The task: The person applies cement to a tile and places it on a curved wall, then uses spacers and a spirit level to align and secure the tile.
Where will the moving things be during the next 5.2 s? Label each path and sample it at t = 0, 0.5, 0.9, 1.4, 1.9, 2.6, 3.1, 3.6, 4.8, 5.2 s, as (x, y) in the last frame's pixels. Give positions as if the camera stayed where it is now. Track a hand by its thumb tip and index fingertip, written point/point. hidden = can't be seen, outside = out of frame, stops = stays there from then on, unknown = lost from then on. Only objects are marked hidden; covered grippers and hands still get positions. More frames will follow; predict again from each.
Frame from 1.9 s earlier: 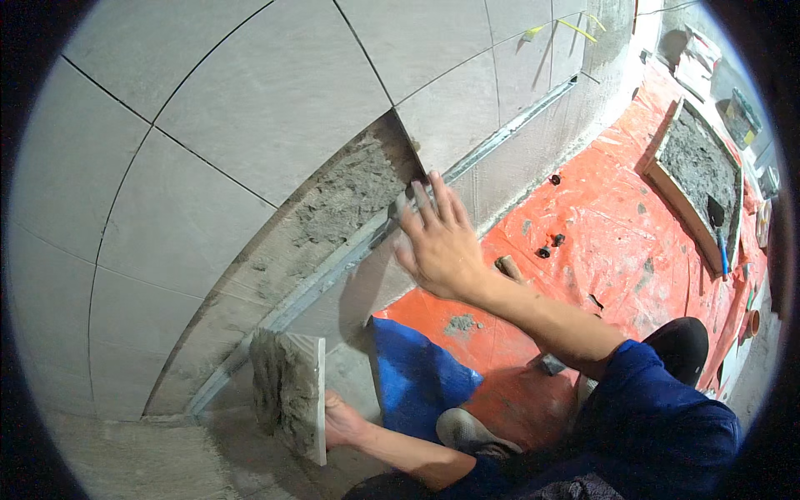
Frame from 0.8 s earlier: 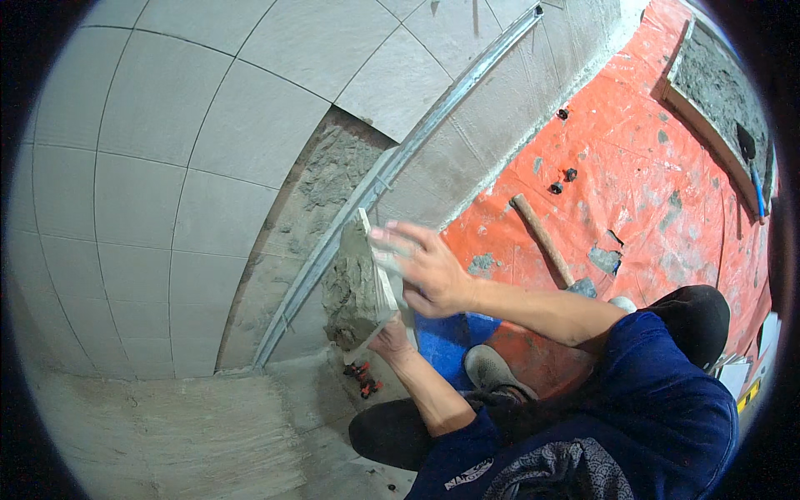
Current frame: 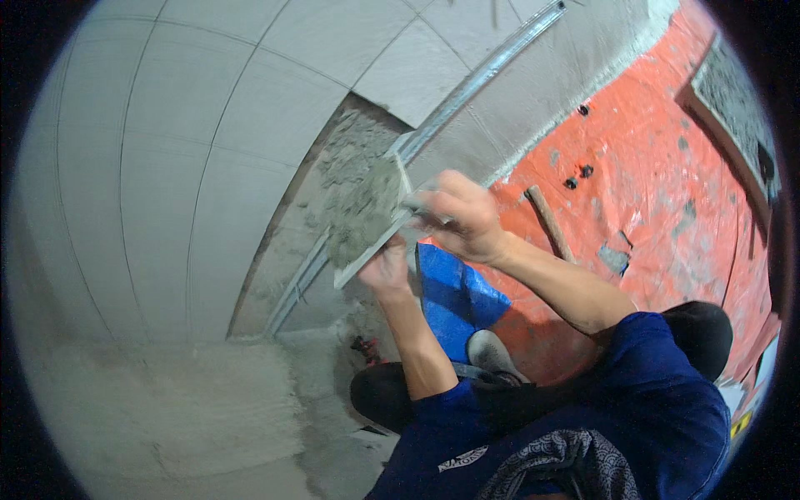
gray tile with mortar backing: (370, 217) (372, 143) (381, 190) (360, 190) (418, 208) (445, 191) (515, 128) (524, 103) (515, 82) (521, 72)
blue-handled trowel: hidden hidden hidden hidden hidden (763, 247) (709, 200) (654, 187) (661, 177) (645, 176)
left hand: (340, 232)/(351, 201) (340, 184)/(372, 153) (346, 212)/(351, 179) (345, 211)/(353, 178) (403, 227)/(414, 200) (426, 209)/(434, 183) (457, 140)/(481, 105) (470, 121)/(499, 81) (455, 119)/(486, 66) (457, 115)/(499, 59)
right hand: (414, 226)/(410, 203) (417, 121)/(420, 113) (444, 156)/(439, 138) (713, 250)/(713, 246) unknown

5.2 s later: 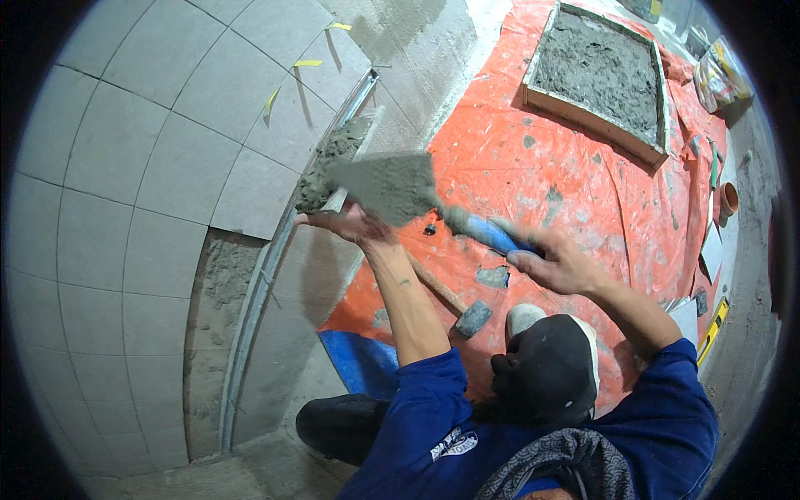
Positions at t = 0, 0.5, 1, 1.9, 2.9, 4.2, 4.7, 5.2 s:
gray tile with mortar backing: (335, 162) (315, 167) (307, 174) (308, 181) (311, 243) (232, 272) stops
blue-handled trowel: (444, 211) (448, 201) (425, 263) (484, 184) (645, 130) stops
left hand: (291, 222)/(316, 159) (278, 226)/(296, 162) (273, 234)/(287, 176) (270, 240)/(288, 178) (276, 273)/(294, 220) (227, 306)/(256, 272) (227, 301)/(257, 270) (231, 300)/(263, 281)
right hand: (516, 267)/(495, 230) (519, 263)/(499, 224) (519, 285)/(489, 248) (549, 246)/(534, 211) (562, 131)/(558, 116) (233, 244)/(224, 237) (228, 238)/(229, 227) (225, 232)/(221, 224)

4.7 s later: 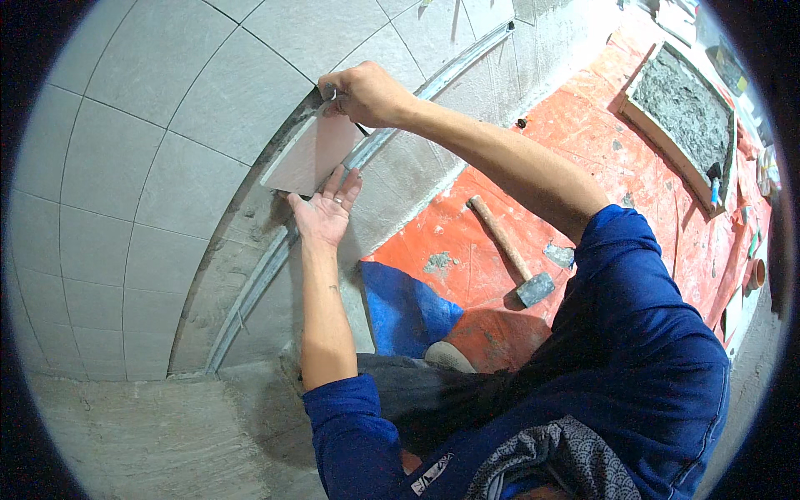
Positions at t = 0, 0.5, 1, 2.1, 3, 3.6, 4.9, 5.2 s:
left hand: (282, 193)/(329, 169) (287, 194)/(329, 184) (297, 176)/(286, 192) (290, 169)/(287, 191) (304, 185)/(267, 162) (325, 185)/(290, 142) (324, 177)/(291, 137) (329, 168)/(291, 132)
right hand: (327, 112)/(333, 100) (324, 105)/(323, 95) (322, 100)/(323, 87) (335, 132)/(326, 103) (340, 150)/(320, 116) (341, 153)/(319, 122) (343, 155)/(322, 115) (346, 156)/(324, 114)

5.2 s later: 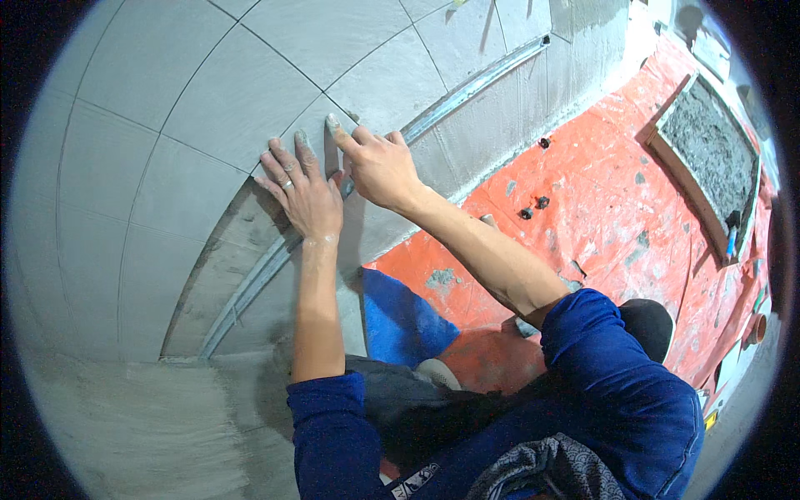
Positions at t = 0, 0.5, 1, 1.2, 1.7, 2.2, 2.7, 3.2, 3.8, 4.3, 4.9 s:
right hand: (354, 166)/(333, 120) (367, 140)/(340, 98) (365, 134)/(334, 93) (362, 158)/(331, 119) (364, 171)/(327, 142) (376, 204)/(353, 169) (379, 202)/(351, 167) (372, 200)/(347, 160) (355, 178)/(331, 135) (352, 179)/(332, 133) (368, 162)/(335, 130)

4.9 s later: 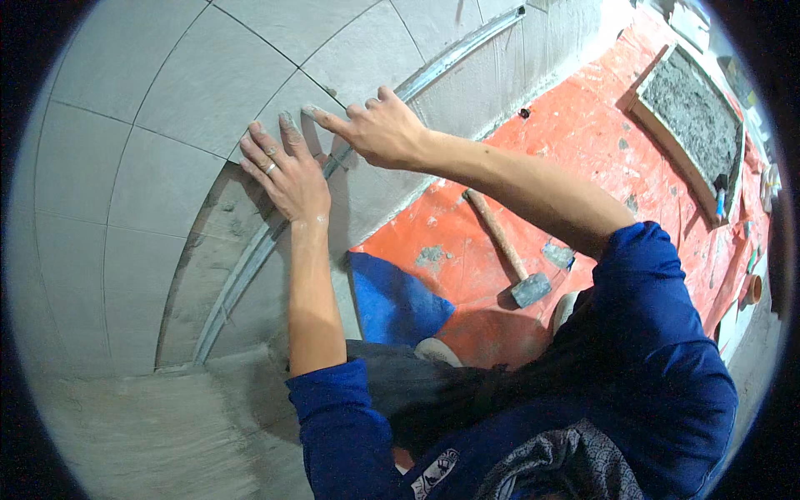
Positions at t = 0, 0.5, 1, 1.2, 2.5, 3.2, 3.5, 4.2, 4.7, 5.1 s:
left hand: (322, 155)/(283, 115) (317, 161)/(286, 117) (315, 166)/(290, 111) (315, 164)/(289, 109) (316, 163)/(287, 108) (319, 164)/(292, 107) stops
right hand: (347, 139)/(312, 109) (344, 143)/(303, 115) (341, 145)/(303, 117) (343, 145)/(306, 119) (377, 145)/(340, 138) (400, 173)/(373, 158) (472, 213)/(450, 207) (396, 151)/(346, 130) (388, 144)/(340, 121) (394, 147)/(351, 121)

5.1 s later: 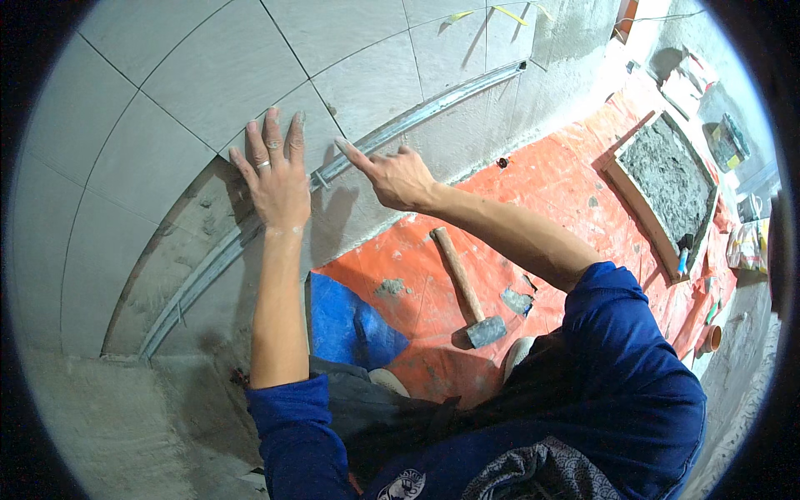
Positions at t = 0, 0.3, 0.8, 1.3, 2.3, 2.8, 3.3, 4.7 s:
right hand: (377, 176)/(342, 142) (390, 181)/(358, 147) (389, 180)/(355, 147) (383, 183)/(352, 145) (341, 140)/(308, 96) (348, 133)/(307, 92) (348, 131)/(310, 91) (621, 279)/(620, 261)

